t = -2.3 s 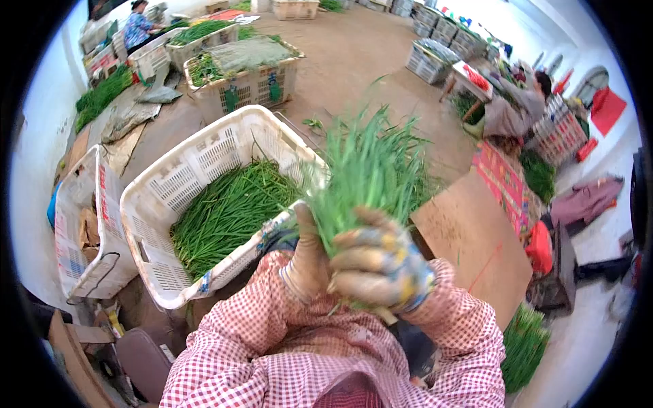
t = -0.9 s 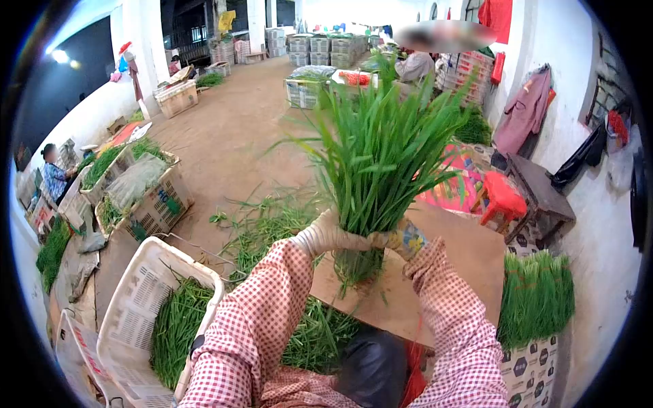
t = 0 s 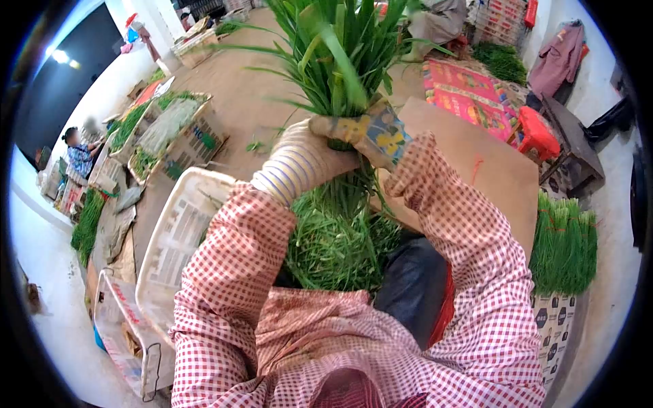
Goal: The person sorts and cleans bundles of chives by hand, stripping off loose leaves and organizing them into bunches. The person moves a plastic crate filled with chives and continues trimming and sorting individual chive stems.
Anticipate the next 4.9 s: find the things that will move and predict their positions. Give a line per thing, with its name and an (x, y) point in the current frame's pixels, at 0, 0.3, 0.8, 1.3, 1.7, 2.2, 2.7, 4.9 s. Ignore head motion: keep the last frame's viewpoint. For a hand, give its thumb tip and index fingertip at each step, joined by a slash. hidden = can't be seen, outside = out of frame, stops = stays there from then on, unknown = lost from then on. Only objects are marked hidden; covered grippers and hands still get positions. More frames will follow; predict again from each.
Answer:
bunch of green chives: (342, 76) (294, 87) (282, 254) (265, 243) (293, 299) (289, 294) (289, 296) (300, 305)
left hand: (359, 160)/(351, 133) (253, 215)/(278, 227) (277, 266)/(298, 252) (255, 291)/(275, 271) (292, 357)/(296, 323) (291, 352)/(295, 324) (299, 347)/(297, 322) (271, 328)/(283, 314)
right hand: (348, 101)/(346, 81) (269, 175)/(263, 155) (315, 310)/(287, 292) (337, 191)/(336, 178) (325, 293)/(310, 272) (385, 193)/(383, 192) (317, 273)/(315, 266) (312, 269)/(309, 250)

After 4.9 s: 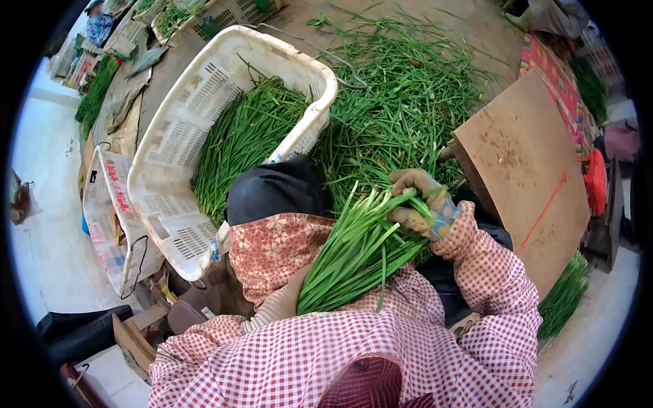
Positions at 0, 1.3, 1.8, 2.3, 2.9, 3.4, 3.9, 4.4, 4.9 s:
bunch of green chives: (352, 255) (361, 259) (346, 256) (354, 260) (349, 261) (327, 252) (324, 251) stops
left hand: (305, 276)/(327, 260) (306, 277)/(326, 263) (294, 284)/(310, 269) (311, 301)/(327, 282) (315, 301)/(332, 280) (308, 312)/(324, 290) (304, 311)/(321, 289) (302, 307)/(320, 283) (300, 306)/(318, 282)
right hand: (390, 219)/(391, 190) (355, 200)/(345, 185) (391, 175)/(377, 160) (385, 190)/(378, 190) (422, 213)/(405, 196) (460, 168)/(454, 155) (441, 165)/(436, 154) (392, 212)/(376, 176) (403, 206)/(398, 186)

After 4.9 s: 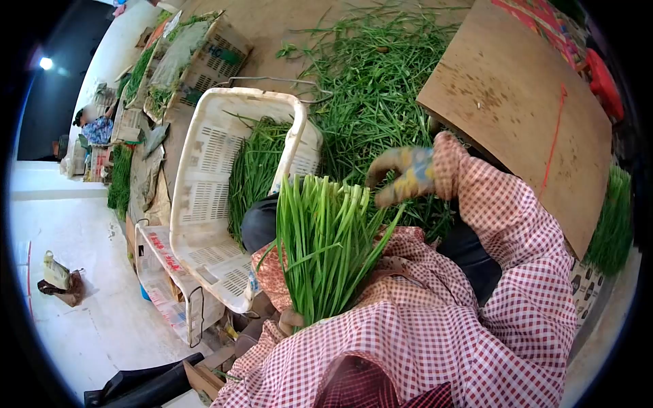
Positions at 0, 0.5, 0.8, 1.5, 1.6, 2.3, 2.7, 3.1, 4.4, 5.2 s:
bunch of green chives: (324, 253) (335, 250) (337, 250) (335, 249) (337, 249) (339, 245) (325, 247) (312, 255) (325, 259) (357, 241)
left hand: (314, 309)/(331, 285) (319, 307)/(336, 282) (319, 304)/(336, 280) (317, 305)/(334, 278) (316, 306)/(333, 279) (311, 306)/(329, 280) (306, 322)/(323, 293) (306, 330)/(324, 298) (310, 340)/(321, 296) (334, 314)/(306, 269)
right hand: (379, 193)/(375, 175) (379, 171)/(369, 167) (394, 153)/(389, 165) (357, 210)/(362, 194) (363, 206)/(368, 199) (373, 172)/(378, 179) (429, 183)/(431, 171) (377, 201)/(362, 210) (389, 106)/(371, 96) (396, 146)/(346, 154)

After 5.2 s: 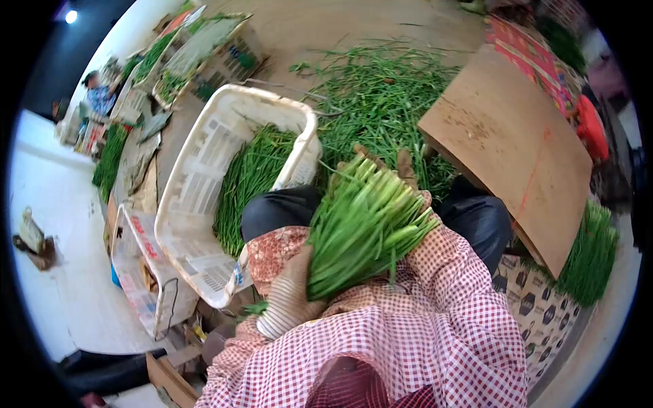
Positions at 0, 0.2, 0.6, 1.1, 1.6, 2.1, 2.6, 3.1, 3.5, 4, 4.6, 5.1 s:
bunch of green chives: (359, 233) (376, 244) (386, 249) (343, 242) (352, 242) (360, 240) (362, 242) (358, 236) (358, 240) (358, 242) (354, 236) (359, 244)
left hand: (327, 305)/(306, 257) (328, 311)/(320, 257) (349, 292)/(372, 254) (330, 270)/(328, 250) (340, 273)/(334, 244) (347, 270)/(337, 243) (348, 272)/(335, 244) (348, 275)/(333, 244) (349, 280)/(336, 245) (347, 267)/(342, 237) (342, 274)/(332, 244) (346, 274)/(337, 242)
right hand: (402, 155)/(359, 155) (422, 160)/(384, 154) (408, 175)/(384, 173) (371, 237)/(384, 196) (391, 214)/(383, 205) (421, 175)/(415, 171) (424, 187)/(417, 175) (394, 178)/(388, 182) (365, 212)/(365, 180) (362, 213)/(357, 198) (367, 132)/(371, 132) (337, 222)/(336, 220)

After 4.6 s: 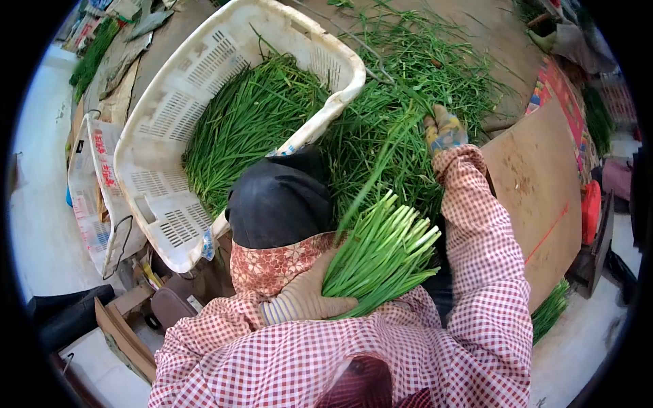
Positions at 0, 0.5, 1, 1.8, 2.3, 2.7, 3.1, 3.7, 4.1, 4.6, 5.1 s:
bunch of green chives: (377, 257) (379, 266) (380, 257) (389, 272) (387, 275) (387, 276) (366, 274) (358, 261) (361, 258) (369, 252) (366, 251)
single long chive stalk: hidden hidden (368, 210) (371, 199) (598, 105) (538, 214) (539, 203) stops
left hand: (357, 304)/(343, 251) (359, 302)/(350, 250) (356, 300)/(342, 249) (362, 318)/(366, 260) (357, 327)/(358, 270) (347, 327)/(353, 273) (323, 328)/(338, 278) (314, 312)/(333, 267) (313, 308)/(331, 263) (319, 302)/(335, 254) (319, 302)/(330, 254)
right hand: (420, 126)/(423, 126) (361, 233)/(355, 222) (423, 157)/(424, 150) (437, 183)/(421, 174) (621, 185)/(617, 167) (549, 263)/(554, 257) (456, 282)/(447, 223) (441, 253)/(429, 234) (458, 161)/(456, 154) (418, 179)/(406, 170) (435, 237)/(423, 208)

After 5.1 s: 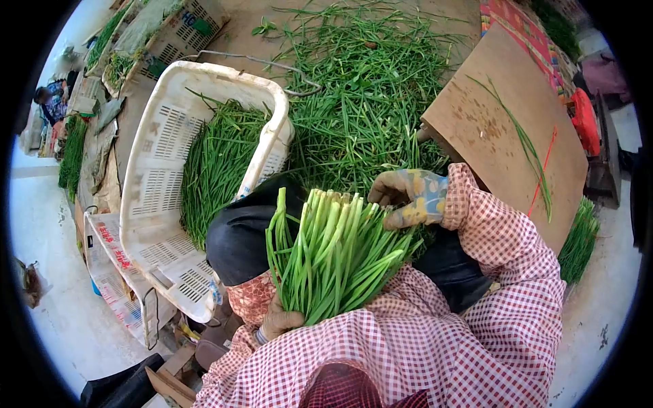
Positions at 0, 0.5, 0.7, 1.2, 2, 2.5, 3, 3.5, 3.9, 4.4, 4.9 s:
bunch of green chives: (332, 260) (327, 267) (325, 269) (327, 273) (330, 264) (351, 296) (381, 318) (375, 307) (369, 309) (364, 307) (370, 312)
left hand: (297, 317)/(301, 272) (296, 324)/(304, 280) (294, 326)/(308, 284) (299, 330)/(309, 286) (294, 330)/(297, 282) (314, 352)/(307, 283) (357, 340)/(357, 288) (393, 265)/(388, 246) (404, 247)/(391, 230) (402, 304)/(380, 233) (396, 295)/(384, 257)
right hand: (389, 226)/(374, 200) (389, 244)/(368, 204) (386, 244)/(374, 207) (385, 243)/(377, 226) (421, 196)/(415, 181) (443, 207)/(372, 201) (445, 232)/(414, 226) (436, 213)/(402, 220) (430, 215)/(405, 217) (428, 209)/(386, 220) (404, 243)/(392, 230)

